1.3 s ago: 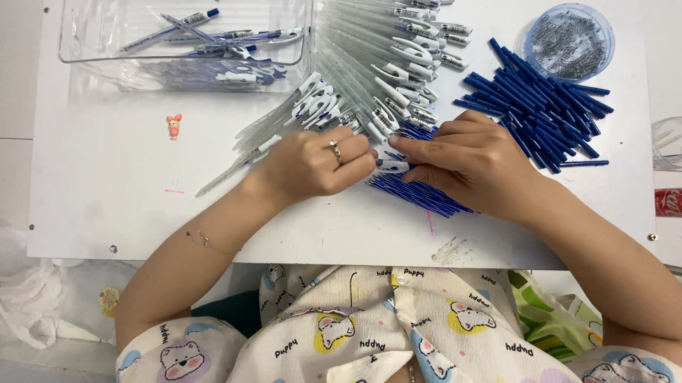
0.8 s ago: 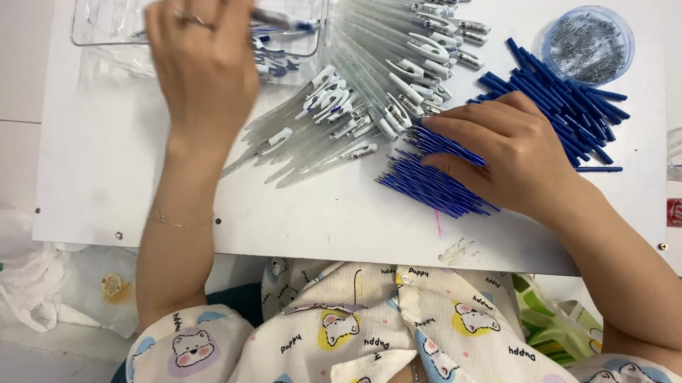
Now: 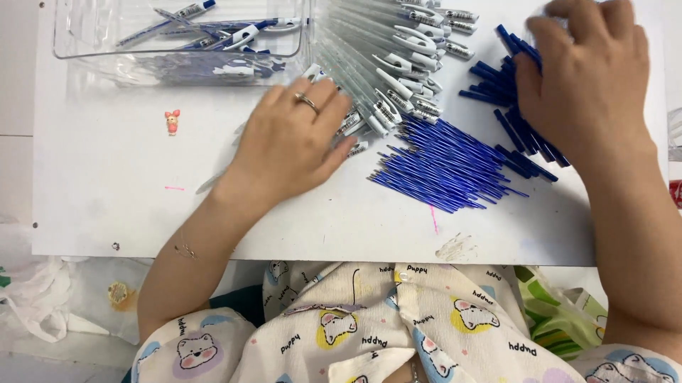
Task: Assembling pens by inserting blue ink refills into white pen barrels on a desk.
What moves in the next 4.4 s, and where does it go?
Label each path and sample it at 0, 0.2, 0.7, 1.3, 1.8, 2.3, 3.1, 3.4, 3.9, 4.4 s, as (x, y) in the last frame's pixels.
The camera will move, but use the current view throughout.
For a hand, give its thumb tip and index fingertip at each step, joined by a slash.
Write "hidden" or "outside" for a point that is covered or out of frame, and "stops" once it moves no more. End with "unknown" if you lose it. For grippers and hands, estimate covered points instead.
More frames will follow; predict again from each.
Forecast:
small metal springs: hidden hidden hidden hidden hidden hidden (474, 107) (469, 108) (464, 111) (456, 96)
left hand: (354, 137)/(342, 103) (341, 139)/(335, 122) (338, 124)/(336, 113) (331, 118)/(331, 105) stops
right hand: (525, 56)/(538, 28) (570, 41)/(583, 39) (585, 24)/(585, 32) (591, 16)/(589, 17) (511, 65)/(507, 59) (479, 97)/(475, 95) (482, 93)/(481, 85) (476, 99)/(472, 90) (479, 94)/(477, 93) (469, 102)/(462, 90)

